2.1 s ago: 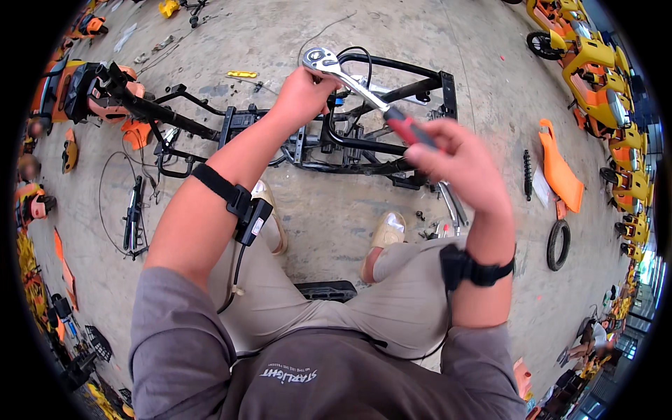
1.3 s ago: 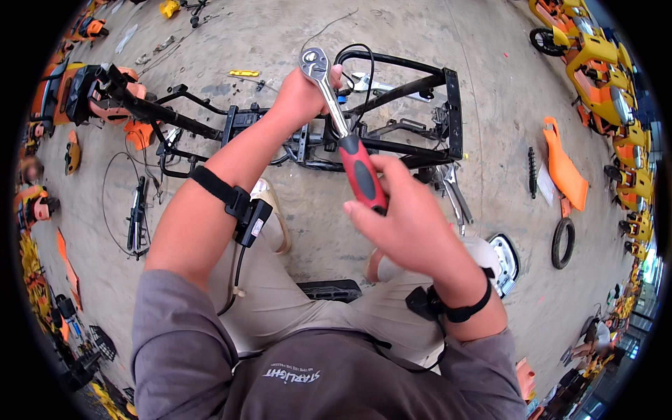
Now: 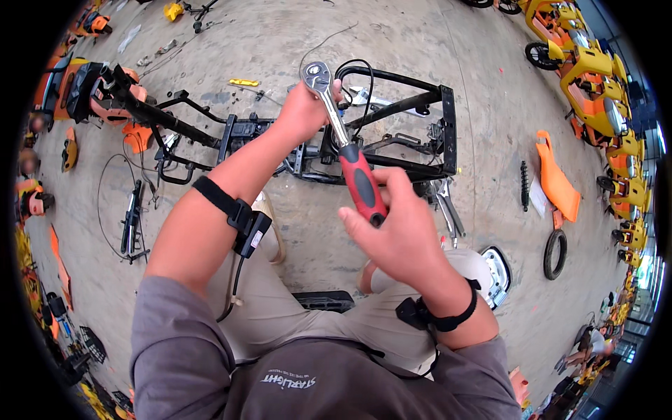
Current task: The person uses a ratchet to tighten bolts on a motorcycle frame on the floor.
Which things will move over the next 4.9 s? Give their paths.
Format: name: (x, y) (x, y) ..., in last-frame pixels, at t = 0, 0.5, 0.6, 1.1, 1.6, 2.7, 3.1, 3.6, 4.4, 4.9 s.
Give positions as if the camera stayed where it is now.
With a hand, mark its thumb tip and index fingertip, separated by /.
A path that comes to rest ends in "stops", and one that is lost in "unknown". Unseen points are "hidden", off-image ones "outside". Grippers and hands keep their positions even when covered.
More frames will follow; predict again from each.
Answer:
chrome ratchet wrench with red and black handle: (343, 140) (359, 134) (335, 147) (379, 126) (391, 108) (398, 98) (346, 136) (381, 120) (371, 126) (395, 93)
right hand: (355, 205)/(377, 182) (373, 201)/(392, 184) (341, 222)/(362, 200) (400, 178)/(414, 164) (426, 149)/(437, 140) (440, 133)/(450, 129) (359, 200)/(384, 175) (412, 166)/(430, 152) (400, 177)/(424, 158) (436, 124)/(445, 110)

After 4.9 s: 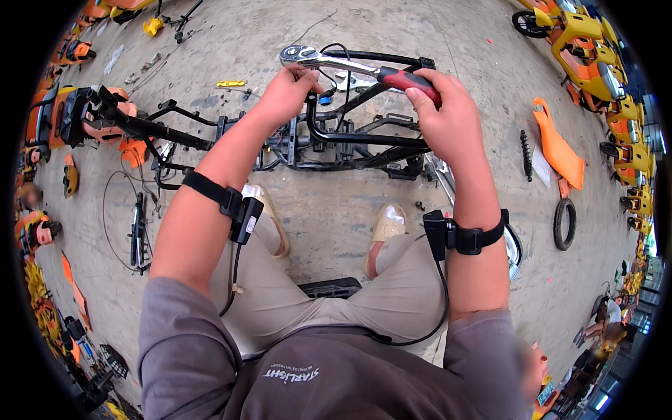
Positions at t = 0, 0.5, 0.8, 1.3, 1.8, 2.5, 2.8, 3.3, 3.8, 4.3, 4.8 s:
chrome ratchet wrench with red and black handle: (368, 70) (351, 92) (368, 69) (372, 53) (371, 66) (364, 52) (367, 47) (384, 60) (391, 62) (393, 80) (397, 55)
left hand: (317, 75)/(315, 85) (311, 84)/(314, 91) (304, 84)/(290, 63) (323, 62)/(315, 51) (326, 58)/(314, 54) (319, 61)/(313, 50) (316, 63)/(309, 51) (333, 61)/(320, 53) (334, 61)/(331, 54) (340, 71)/(334, 63) (332, 60)/(331, 54)
right hand: (410, 93)/(419, 78) (388, 123)/(404, 110) (408, 88)/(417, 75) (439, 32)/(433, 27) (441, 67)/(431, 67) (428, 34)/(424, 36) (447, 29)/(442, 27) (470, 56)/(466, 66) (478, 63)/(470, 74) (488, 101)/(473, 111) (471, 52)/(460, 53)

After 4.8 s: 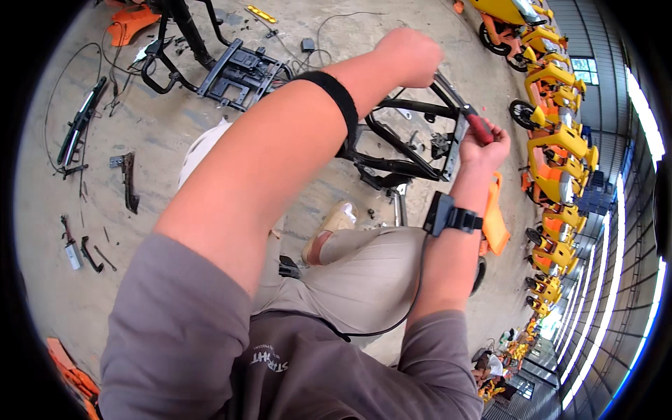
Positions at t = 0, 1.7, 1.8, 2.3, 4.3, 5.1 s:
left hand: (420, 71)/(420, 65) (427, 79)/(427, 72) (425, 79)/(425, 71) (423, 79)/(422, 71) (441, 271)/(450, 258) (458, 326)/(470, 317)
right hand: (502, 132)/(496, 128) (507, 137)/(497, 134) (506, 142)/(495, 135) (497, 163)/(487, 170) (506, 112)/(501, 114) (506, 114)/(501, 116)

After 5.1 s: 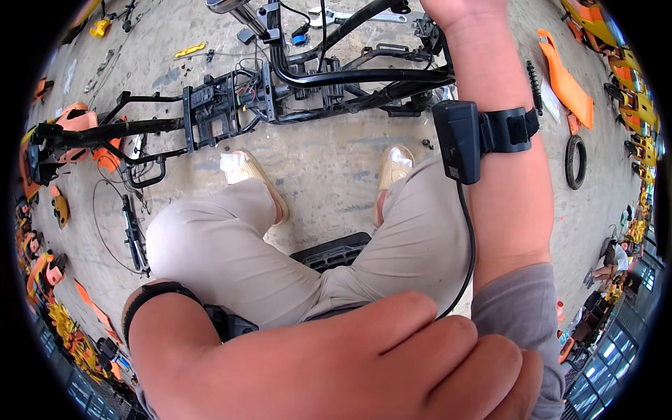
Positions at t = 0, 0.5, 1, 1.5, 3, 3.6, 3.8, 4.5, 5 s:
chrome ratchet wrench with red and black handle: hidden outside outside outside outside (362, 1) (355, 2) outside outside
left hand: (450, 400)/(490, 376) (445, 348)/(486, 303) (407, 168)/(427, 127) (478, 271)/(512, 162) (395, 63)/(397, 57) (337, 1)/outside (308, 12)/outside (341, 17)/outside outside
right hand: outside outside outside outside outside outside outside/(417, 0) (210, 60)/(219, 2) (190, 270)/(145, 147)

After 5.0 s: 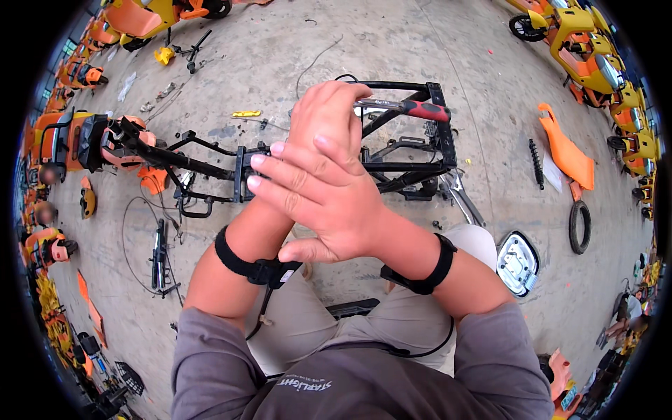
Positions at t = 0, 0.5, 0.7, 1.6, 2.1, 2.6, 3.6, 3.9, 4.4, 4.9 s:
chrome ratchet wrench with red and black handle: (388, 105) (386, 105) (391, 105) (386, 105) (383, 106) (383, 106) (382, 96) (375, 86) (384, 106) (381, 102)
left hand: (349, 110)/(364, 92) (340, 97)/(347, 87) (356, 95)/(363, 87) (447, 165)/(464, 113) (396, 128)/(391, 66) (370, 90)/(367, 57) (318, 121)/(319, 92) (336, 108)/(332, 84) (338, 106)/(327, 95) (332, 102)/(329, 93)
right hand: (279, 252)/(266, 181) (456, 106)/(415, 137) (433, 110)/(360, 149) (428, 97)/(375, 74) (422, 107)/(376, 71) (385, 122)/(352, 95) (423, 110)/(424, 91) (418, 88)/(418, 69) (419, 115)/(425, 111) (415, 114)/(424, 110)

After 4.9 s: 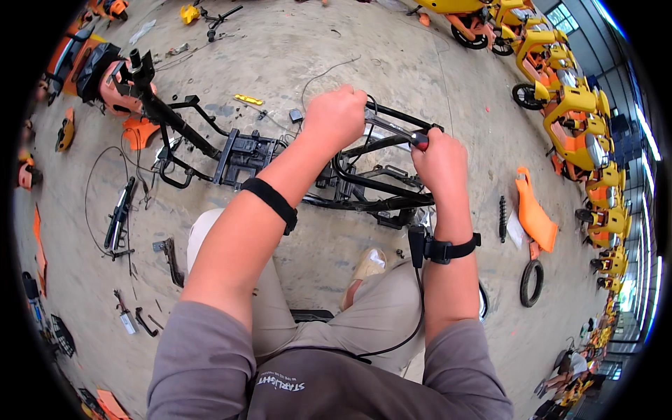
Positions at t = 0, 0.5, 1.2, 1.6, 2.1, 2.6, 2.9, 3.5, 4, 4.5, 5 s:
chrome ratchet wrench with red and black handle: (394, 129) (401, 134) (394, 130) (394, 120) (391, 112) (392, 118) (397, 117) (398, 125) (394, 140) stops
left hand: (353, 115)/(354, 106) (358, 114)/(360, 111) (353, 119)/(353, 109) (355, 117)/(362, 105) (346, 121)/(355, 105) (361, 116)/(361, 106) (367, 117)/(363, 109) (367, 123)/(365, 116) (359, 119)/(364, 114) (360, 121)/(364, 112) (349, 132)/(359, 111)
right hand: (420, 148)/(429, 147) (426, 149)/(434, 152) (419, 149)/(425, 143) (418, 136)/(433, 126) (432, 109)/(441, 104) (454, 122)/(443, 120) (457, 118)/(450, 121) (462, 132)/(455, 134) (463, 160)/(455, 165) (457, 154)/(449, 157) (441, 155)/(434, 155)

